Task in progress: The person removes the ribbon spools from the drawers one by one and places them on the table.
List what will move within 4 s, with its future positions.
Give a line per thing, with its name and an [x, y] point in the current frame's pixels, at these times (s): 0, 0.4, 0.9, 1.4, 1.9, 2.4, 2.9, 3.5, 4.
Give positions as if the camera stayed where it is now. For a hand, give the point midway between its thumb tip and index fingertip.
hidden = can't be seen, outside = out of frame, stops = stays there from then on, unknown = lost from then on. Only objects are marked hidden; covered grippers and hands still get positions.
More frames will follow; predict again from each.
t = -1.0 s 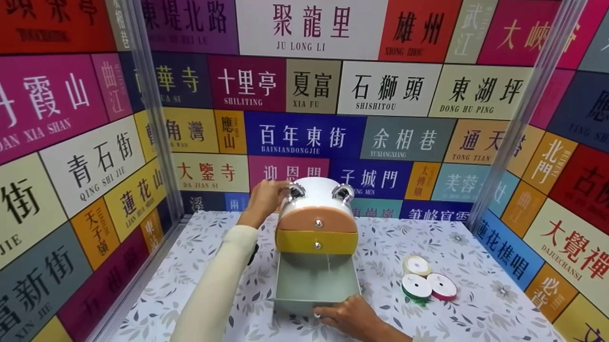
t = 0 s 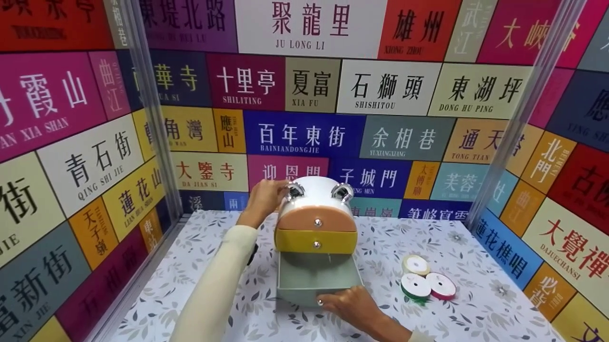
gray-green plastic drawer: [319, 281] [317, 278] [316, 276] [316, 272] [315, 271] [315, 268] [314, 266] [314, 263] [314, 260]
right hand: [327, 298] [325, 295] [323, 291] [321, 285] [322, 280] [321, 276] [321, 270] [319, 264] [320, 261]

